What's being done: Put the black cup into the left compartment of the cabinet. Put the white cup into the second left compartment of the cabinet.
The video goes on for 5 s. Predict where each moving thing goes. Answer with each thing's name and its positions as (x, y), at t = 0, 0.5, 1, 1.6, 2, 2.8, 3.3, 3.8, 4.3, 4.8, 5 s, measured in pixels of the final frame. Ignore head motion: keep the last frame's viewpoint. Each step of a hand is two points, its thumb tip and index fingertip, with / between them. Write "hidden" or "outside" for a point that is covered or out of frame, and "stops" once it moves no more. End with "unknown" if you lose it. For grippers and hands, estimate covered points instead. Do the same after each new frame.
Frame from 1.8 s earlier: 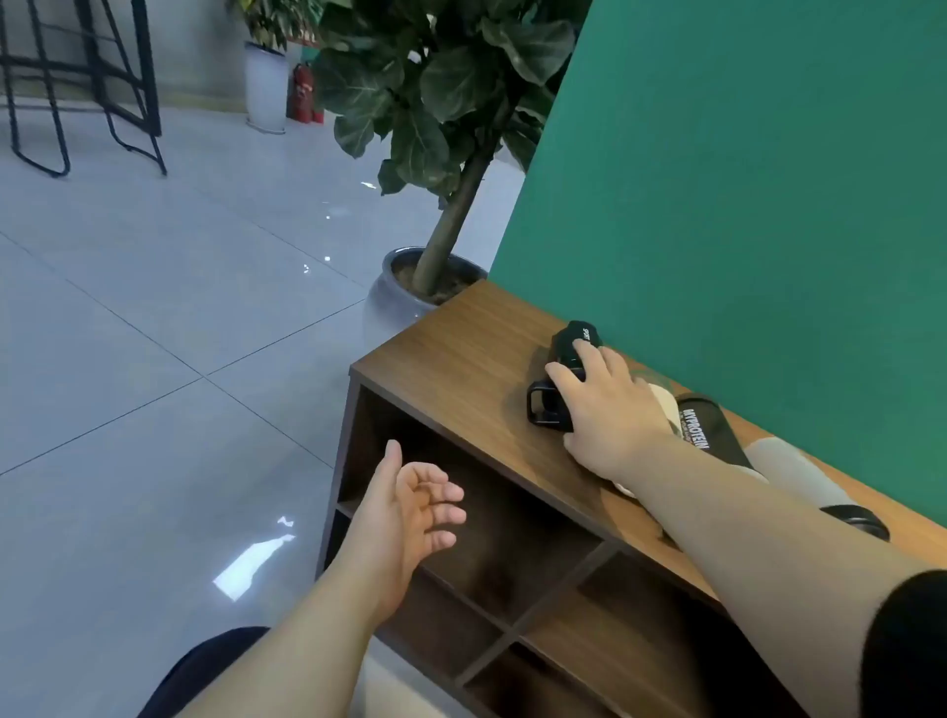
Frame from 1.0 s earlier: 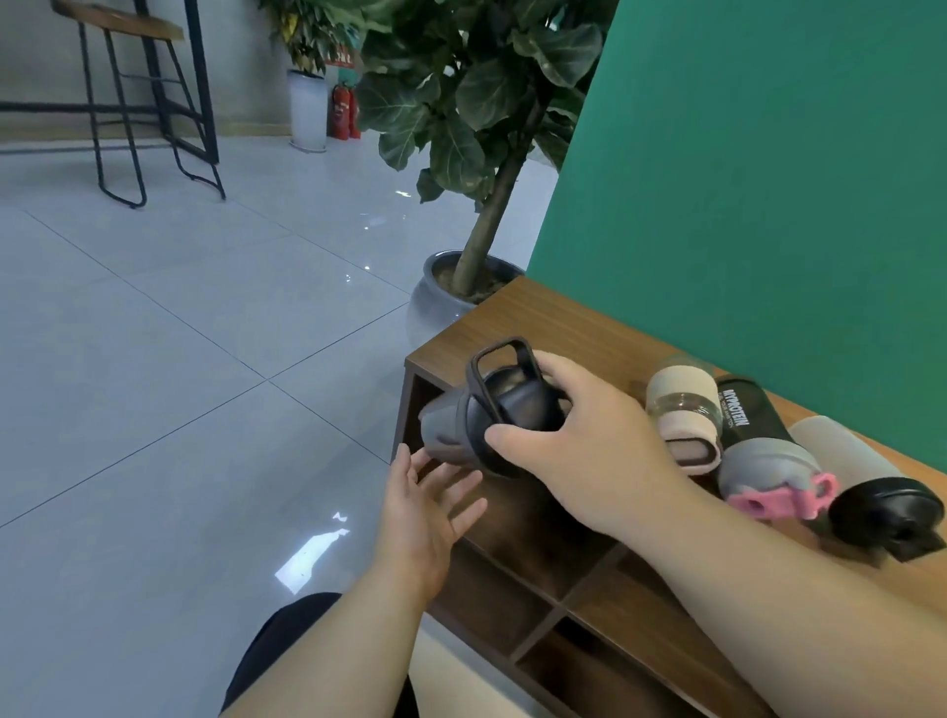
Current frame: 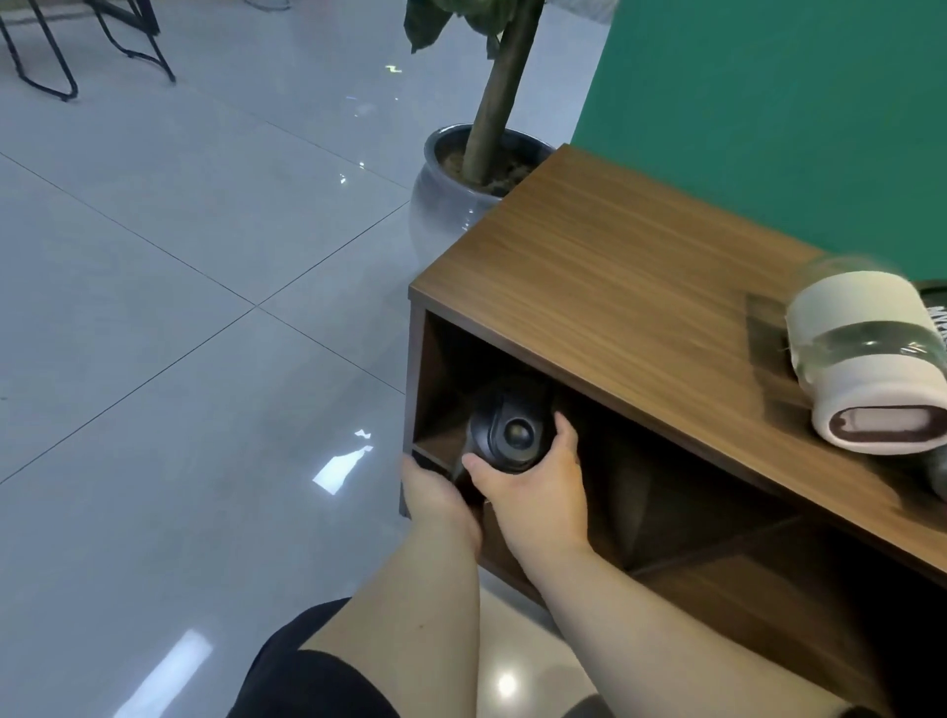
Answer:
black shaker cup: (503, 437) (492, 418) (492, 415) (489, 426) stops
glass cup with white lid and sleeve: (867, 355) (867, 355) (867, 355) (867, 355) (867, 355) (845, 341) (657, 534) (605, 502) (586, 477) (584, 473) (598, 480)
left hand: (409, 444)/(450, 440) (399, 424)/(450, 437) (402, 415)/(447, 440) (424, 433)/(451, 453) (486, 471)/(522, 482) (566, 476)/(620, 481) (592, 516)/(642, 522) (531, 485)/(613, 528) (512, 460)/(561, 498) (517, 458)/(557, 492) (517, 473)/(549, 520)
right hand: (460, 461)/(553, 405) (456, 424)/(543, 391) (457, 426)/(541, 395) (495, 493)/(565, 423) (659, 556)/(688, 466) (858, 408)/outside (715, 663)/(825, 479) (592, 520)/(664, 461) (571, 481)/(631, 442) (572, 480)/(627, 438) (594, 520)/(657, 449)

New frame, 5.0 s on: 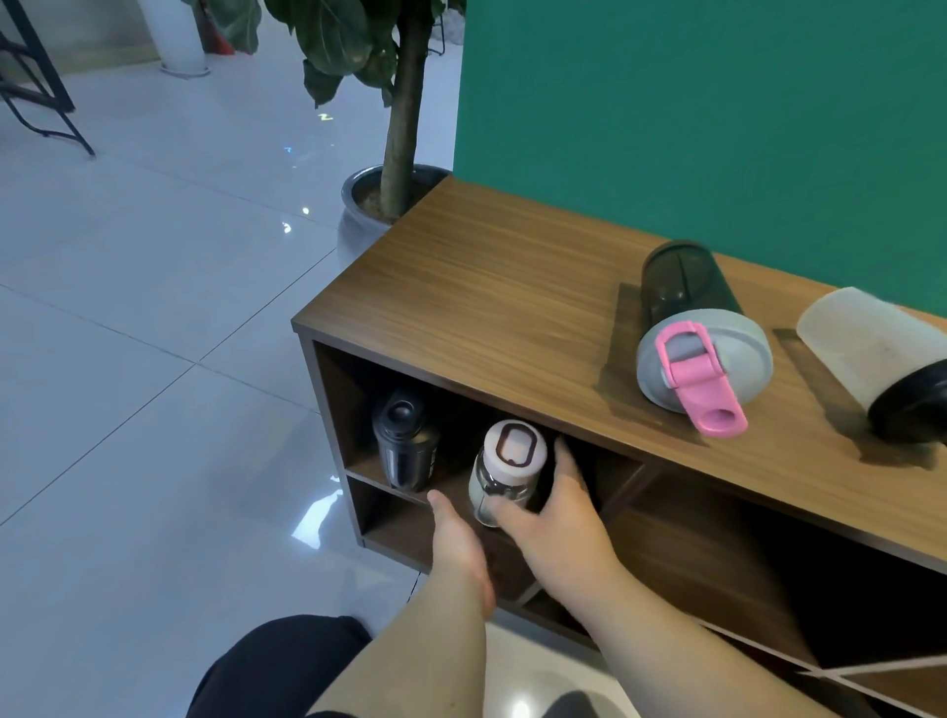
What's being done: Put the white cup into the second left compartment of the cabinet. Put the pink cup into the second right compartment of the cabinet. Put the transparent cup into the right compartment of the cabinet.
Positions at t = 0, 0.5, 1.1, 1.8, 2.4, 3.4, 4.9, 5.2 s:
dark shaker cup with grey and pink lid: (697, 333) (738, 345) (804, 517) (720, 588) (670, 537) (694, 537) stops
translucent shaker cup with black lid: (879, 363) (879, 363) (879, 363) (879, 363) (879, 363) (879, 363) outside (844, 662)
left hand: (432, 477)/(483, 519) (517, 497)/(548, 513) (602, 556)/(637, 562) (658, 573)/(698, 601) (604, 541)/(664, 555) (634, 579)/(648, 606) (840, 618)/(875, 668) (767, 613)/(821, 654)
right hand: (489, 503)/(544, 432) (705, 407)/(884, 320) (876, 683)/outside (736, 660)/(819, 537) (655, 556)/(699, 522) (728, 614)/(734, 523) outside outside/(931, 622)

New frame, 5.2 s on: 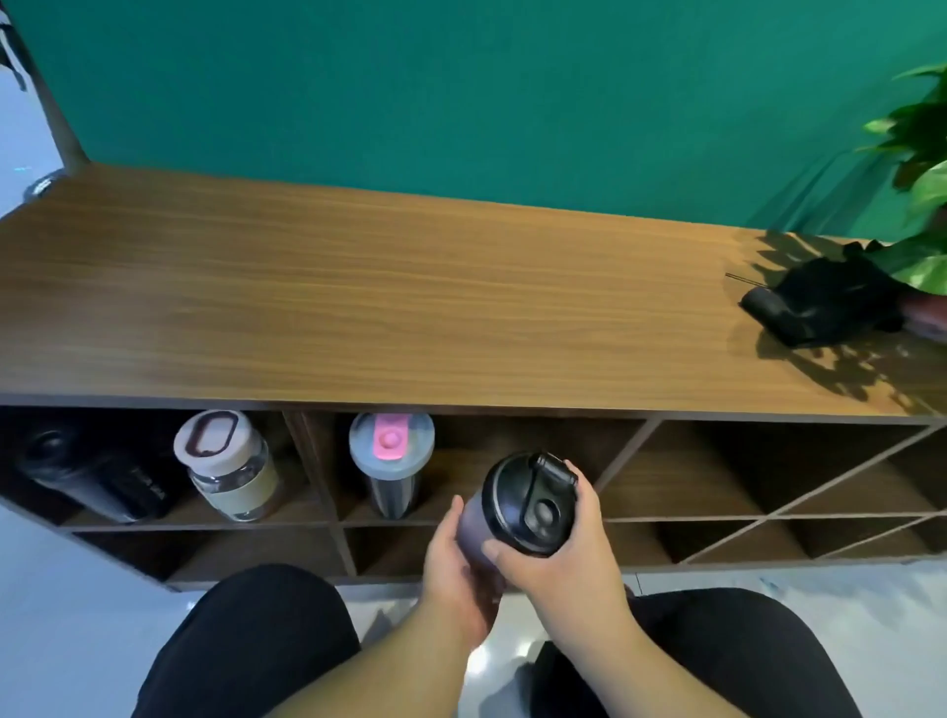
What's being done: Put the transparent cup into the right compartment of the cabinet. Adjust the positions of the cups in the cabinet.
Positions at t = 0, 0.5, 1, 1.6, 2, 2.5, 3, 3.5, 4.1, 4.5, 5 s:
translucent shaker cup with black lid: (515, 512) (507, 471) (508, 466) (499, 466) (499, 468) (501, 468) (501, 468) (501, 468) (501, 468) (507, 463) (507, 463)
left hand: (471, 497)/(519, 512) (461, 484)/(509, 491) (458, 470)/(507, 482) (451, 468)/(504, 482) (450, 472)/(502, 488) (462, 487)/(476, 528) (356, 528)/(378, 609) (395, 587)/(382, 602) (480, 426)/(469, 435) (440, 474)/(436, 482) (306, 452)/(333, 449)
right hand: (478, 565)/(550, 456) (491, 512)/(518, 429) (496, 496)/(523, 433) (489, 498)/(513, 434) (508, 509)/(518, 429) (492, 578)/(503, 530) (428, 556)/(414, 589) (457, 546)/(493, 586) (531, 472)/(541, 448) (517, 507)/(523, 493) (418, 493)/(444, 430)

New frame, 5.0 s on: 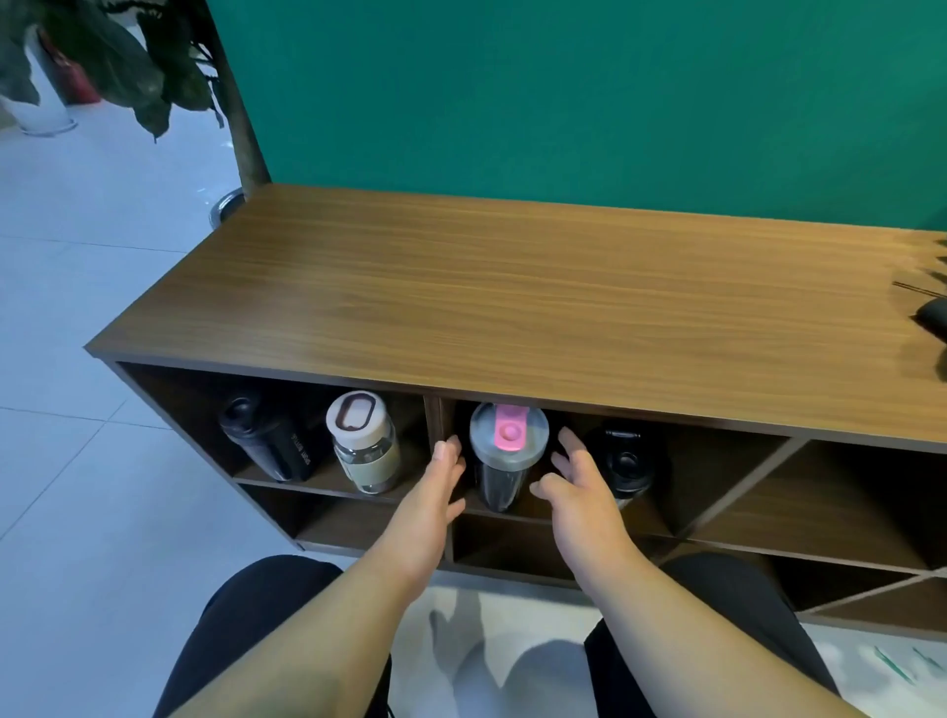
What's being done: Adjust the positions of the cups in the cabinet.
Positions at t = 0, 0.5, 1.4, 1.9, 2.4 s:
glass cup with white lid and sleeve: (364, 441) (364, 441) (352, 438) (345, 432) (345, 432)
left hand: (441, 434)/(454, 437) (441, 427)/(461, 430) (284, 406)/(322, 412) (283, 408)/(324, 415) (198, 429)/(223, 434)
right hand: (534, 486)/(559, 429) (526, 483)/(547, 425) (351, 471)/(371, 405) (349, 470)/(375, 412) (260, 457)/(298, 408)

